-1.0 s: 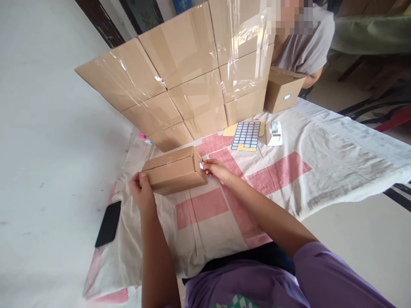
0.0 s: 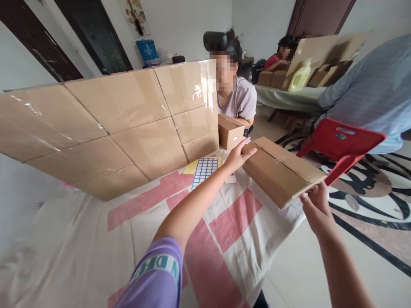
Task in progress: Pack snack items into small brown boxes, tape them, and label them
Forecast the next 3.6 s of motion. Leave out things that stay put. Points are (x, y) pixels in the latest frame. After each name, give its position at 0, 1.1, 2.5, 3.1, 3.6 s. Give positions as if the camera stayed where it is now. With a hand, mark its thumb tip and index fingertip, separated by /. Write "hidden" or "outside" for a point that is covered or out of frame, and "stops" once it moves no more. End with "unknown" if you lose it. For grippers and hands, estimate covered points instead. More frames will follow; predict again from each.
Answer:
small brown cardboard box: (281, 171) (243, 140) stops
small brown cardboard box: hidden (14, 168) outside (56, 303) (69, 276)
right hand: (300, 192)/(308, 173) (15, 200)/(5, 192) (80, 284)/(82, 299) (111, 260)/(114, 266) (111, 255)/(115, 257)

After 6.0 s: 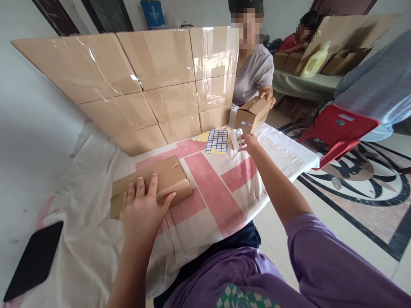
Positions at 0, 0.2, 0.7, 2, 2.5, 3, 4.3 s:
small brown cardboard box: (154, 187) (154, 186) (151, 198) stops
strip of clear tape: hidden hidden hidden (254, 146) (253, 145) (251, 146) (205, 181)
white tape dispenser: (237, 139) (237, 139) (236, 141) (247, 141) (246, 142) (248, 141) (244, 142)
left hand: (173, 191)/(155, 175) (173, 190)/(154, 173) (243, 151)/(233, 128) (254, 150)/(243, 130) (250, 144)/(246, 133) (245, 139)/(246, 133) (199, 180)/(201, 183)
right hand: (238, 137)/(240, 136) (239, 139)/(240, 138) (238, 139)/(241, 138) (256, 147)/(257, 152) (255, 142)/(255, 150) (251, 143)/(251, 151) (200, 182)/(195, 185)

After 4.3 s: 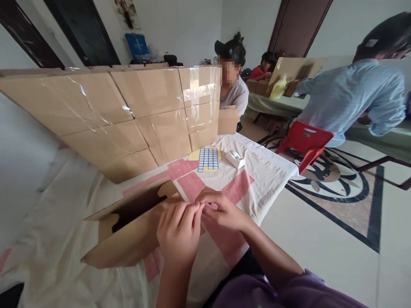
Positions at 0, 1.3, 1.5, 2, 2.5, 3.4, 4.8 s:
small brown cardboard box: (132, 227) (149, 221) (148, 221) (147, 217) (148, 217) (146, 219) (145, 220)
strip of clear tape: (204, 205) (150, 203) (141, 203) (126, 198) (146, 205) stops
left hand: (198, 205)/(201, 208) (141, 197)/(138, 207) (138, 197)/(138, 205) (127, 191)/(127, 198) (149, 199)/(141, 203) (150, 202)/(144, 190) (152, 201)/(148, 193)
right hand: (199, 207)/(195, 211) (162, 191)/(152, 188) (162, 191)/(150, 190) (162, 192)/(149, 187) (163, 192)/(150, 187) (164, 193)/(150, 188) (165, 184)/(156, 182)

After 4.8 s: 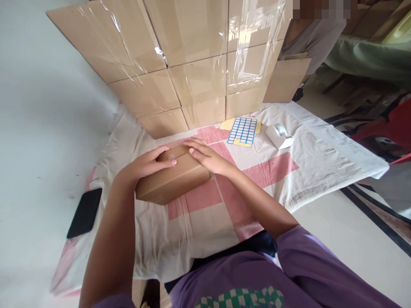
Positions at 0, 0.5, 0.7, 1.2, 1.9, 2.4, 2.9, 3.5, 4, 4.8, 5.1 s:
small brown cardboard box: (172, 175) (180, 171) (168, 174) (168, 174) (168, 174) (168, 174) (168, 174) (168, 174) (168, 174) (173, 172) (171, 175)
small blue-bordered label sticker: hidden hidden hidden hidden hidden hidden hidden hidden (228, 140) (217, 153) (211, 171)
left hand: (177, 161)/(175, 153) (181, 156)/(181, 150) (242, 181)/(243, 170) (248, 158)/(239, 142) (237, 147)/(233, 143) (231, 147)/(229, 142) (230, 145)/(229, 139) (230, 143)/(232, 141) (223, 141)/(227, 138) (165, 153)/(161, 152) (164, 160)/(162, 167)
right hand: (190, 147)/(183, 144) (263, 121)/(259, 126) (264, 121)/(260, 127) (258, 126)/(259, 128) (237, 144)/(239, 142) (233, 144)/(235, 141) (234, 143)/(234, 140) (236, 141)/(239, 139) (245, 134)/(247, 129) (219, 153)/(220, 154) (210, 173)/(212, 171)

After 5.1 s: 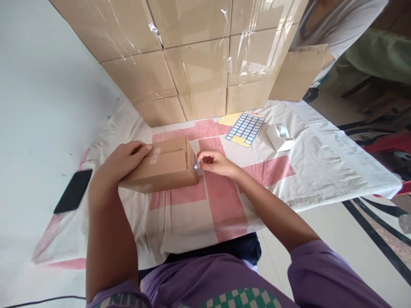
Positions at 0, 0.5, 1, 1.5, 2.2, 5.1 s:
small brown cardboard box: (159, 165) (159, 167) (160, 168) (160, 167) (160, 167) (312, 101)
small blue-bordered label sticker: (197, 165) (195, 169) (194, 170) (195, 169) (193, 168) (298, 101)
right hand: (196, 167)/(199, 166) (194, 173)/(196, 169) (193, 175)/(195, 170) (193, 175)/(195, 170) (192, 175)/(196, 168) (250, 109)/(254, 116)

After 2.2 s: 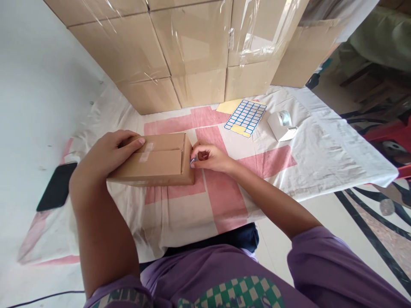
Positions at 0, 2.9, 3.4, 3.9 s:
small brown cardboard box: (154, 159) (316, 87) (316, 87) hidden
small blue-bordered label sticker: (192, 160) (309, 83) hidden hidden
right hand: (190, 167)/(194, 160) (254, 94)/(257, 102) (105, 105)/(109, 99) (120, 83)/(129, 76)

